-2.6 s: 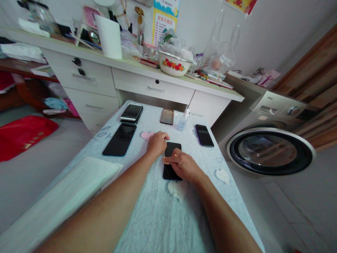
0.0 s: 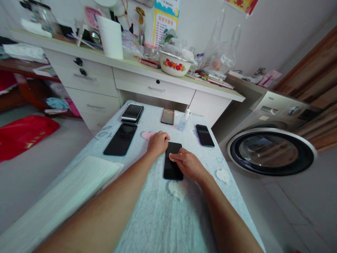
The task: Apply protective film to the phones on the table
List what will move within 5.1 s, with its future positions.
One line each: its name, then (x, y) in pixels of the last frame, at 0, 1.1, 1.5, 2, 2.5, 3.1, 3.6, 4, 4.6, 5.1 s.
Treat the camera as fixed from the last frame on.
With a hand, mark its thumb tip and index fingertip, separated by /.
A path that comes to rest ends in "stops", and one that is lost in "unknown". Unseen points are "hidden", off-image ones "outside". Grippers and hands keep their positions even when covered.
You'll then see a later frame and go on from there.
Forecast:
small orange wiping pad: (172, 157) (178, 153) (183, 149) (183, 155) (182, 148) (172, 160) (178, 152) (171, 159) (166, 163) (165, 171)
right hand: (175, 159)/(170, 159) (181, 153)/(176, 154) (184, 149)/(181, 147) (185, 155)/(183, 160) (183, 149)/(180, 149) (176, 161)/(172, 163) (181, 154)/(176, 153) (175, 161)/(172, 165) (171, 164)/(164, 164) (174, 172)/(166, 176)

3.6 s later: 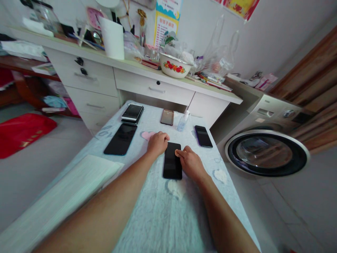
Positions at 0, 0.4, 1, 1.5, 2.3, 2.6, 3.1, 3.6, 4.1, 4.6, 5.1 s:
small orange wiping pad: (177, 153) (170, 159) (166, 162) (165, 170) (170, 162) (166, 171) (172, 160) (172, 161) (179, 155) (174, 156) (179, 154)
right hand: (180, 154)/(175, 154) (174, 161)/(171, 164) (171, 164)/(164, 164) (173, 172)/(165, 175) (173, 164)/(169, 165) (171, 173)/(167, 176) (176, 162)/(171, 163) (175, 163)/(170, 163) (180, 156)/(176, 155) (177, 158)/(172, 156) (181, 155)/(177, 155)

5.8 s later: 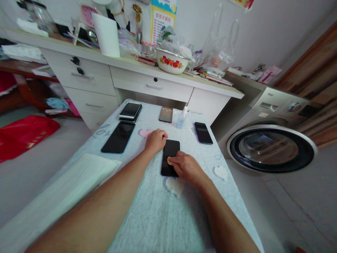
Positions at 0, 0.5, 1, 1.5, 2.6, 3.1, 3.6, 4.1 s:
small orange wiping pad: (170, 161) (174, 156) (166, 161) (176, 153) (178, 152) (178, 158) (178, 151) (172, 158)
right hand: (173, 162)/(169, 166) (177, 158)/(173, 159) (170, 163)/(165, 165) (179, 155)/(174, 153) (180, 153)/(176, 153) (180, 158)/(178, 164) (180, 153)/(176, 153) (174, 160)/(170, 164)

